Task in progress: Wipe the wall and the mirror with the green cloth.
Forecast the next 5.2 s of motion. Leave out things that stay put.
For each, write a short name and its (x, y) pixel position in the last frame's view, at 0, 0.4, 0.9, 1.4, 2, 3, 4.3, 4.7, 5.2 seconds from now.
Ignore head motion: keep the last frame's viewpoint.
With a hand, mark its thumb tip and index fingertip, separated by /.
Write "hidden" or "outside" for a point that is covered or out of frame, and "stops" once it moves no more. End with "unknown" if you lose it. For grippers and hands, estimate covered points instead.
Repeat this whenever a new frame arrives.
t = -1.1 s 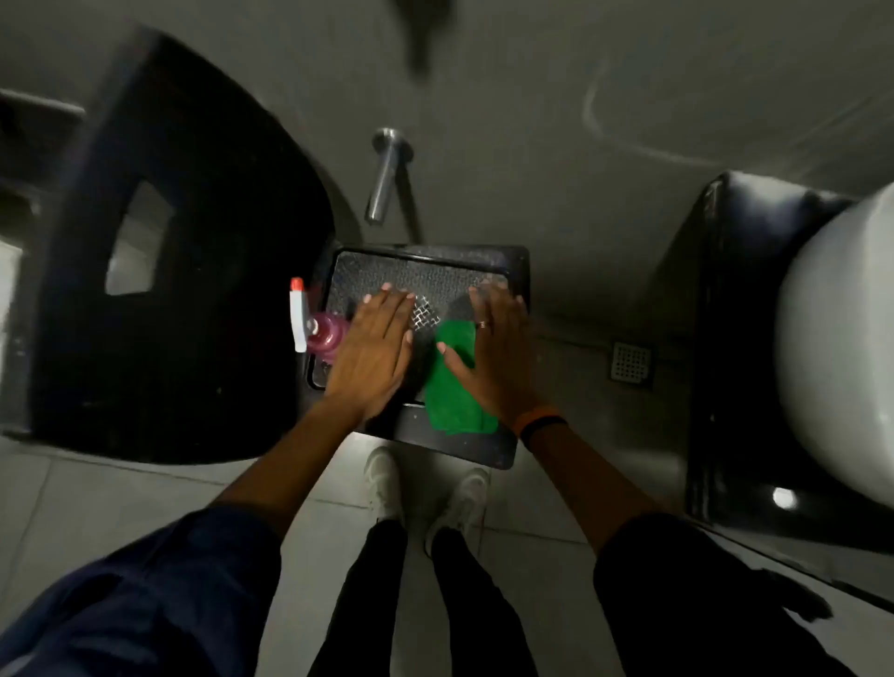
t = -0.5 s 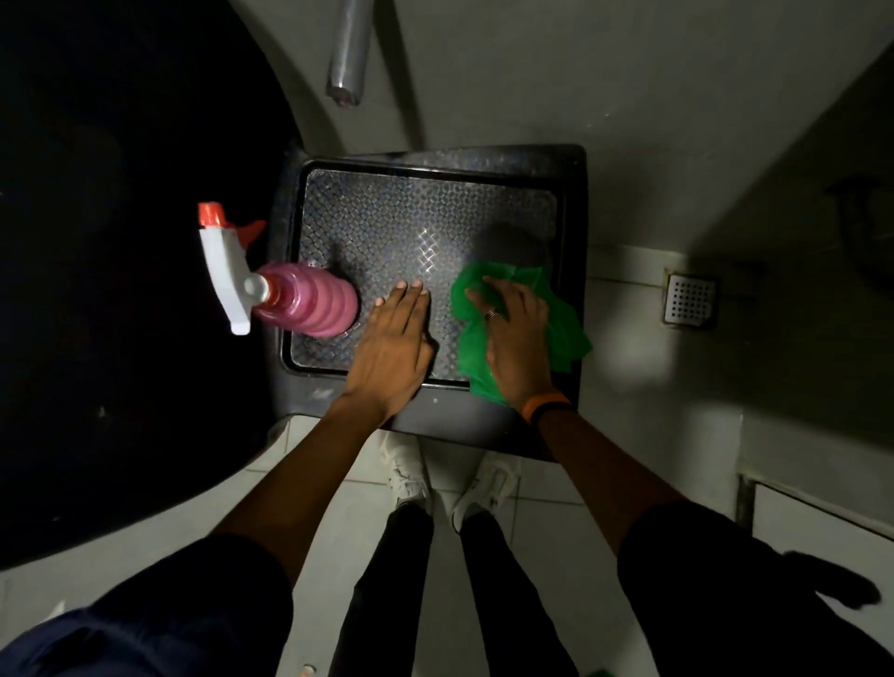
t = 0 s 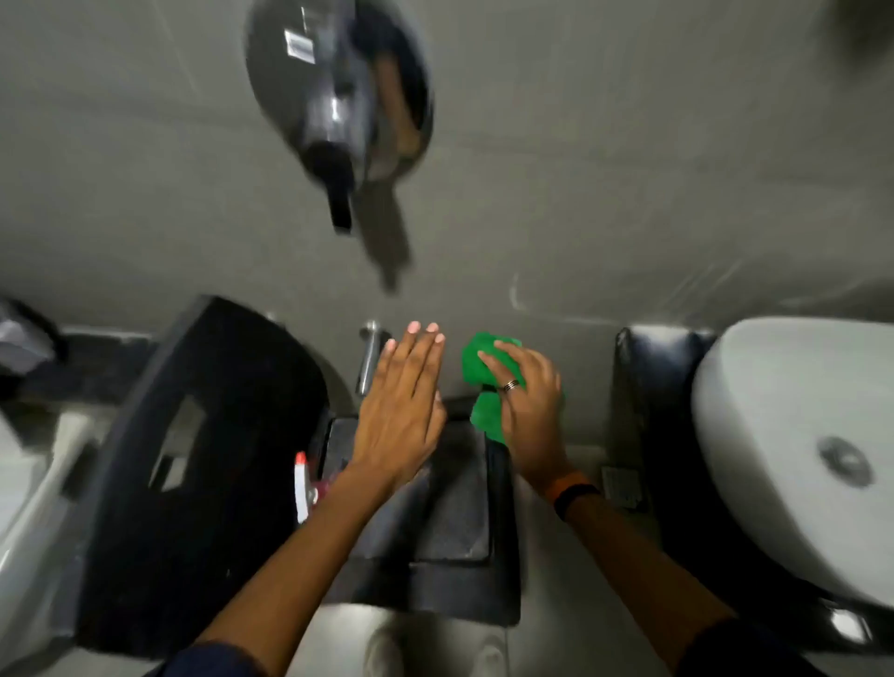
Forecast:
green cloth: (497, 382) hidden hidden hidden hidden hidden outside outside outside

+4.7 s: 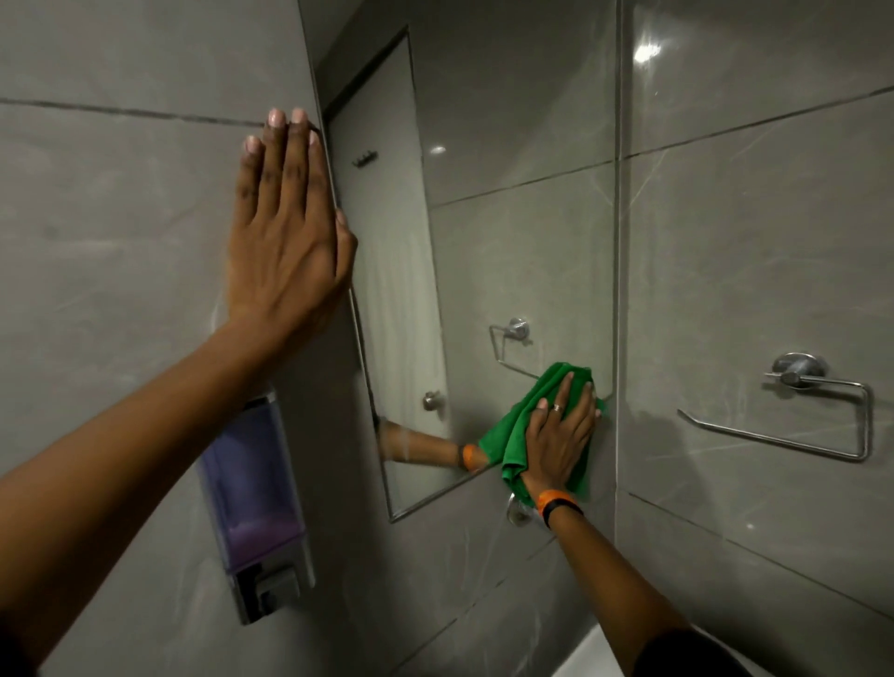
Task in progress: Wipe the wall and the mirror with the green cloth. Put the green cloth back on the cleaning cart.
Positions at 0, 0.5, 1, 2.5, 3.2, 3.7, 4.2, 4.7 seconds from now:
green cloth: (545, 430) (449, 470) (416, 331) outside outside outside outside outside
left hand: (336, 207)/(300, 120) (324, 218)/(294, 134) (318, 220)/(297, 140) outside outside outside outside outside
right hand: (549, 403)/(571, 383) (422, 455)/(453, 413) (388, 286)/(435, 255) outside outside outside outside outside

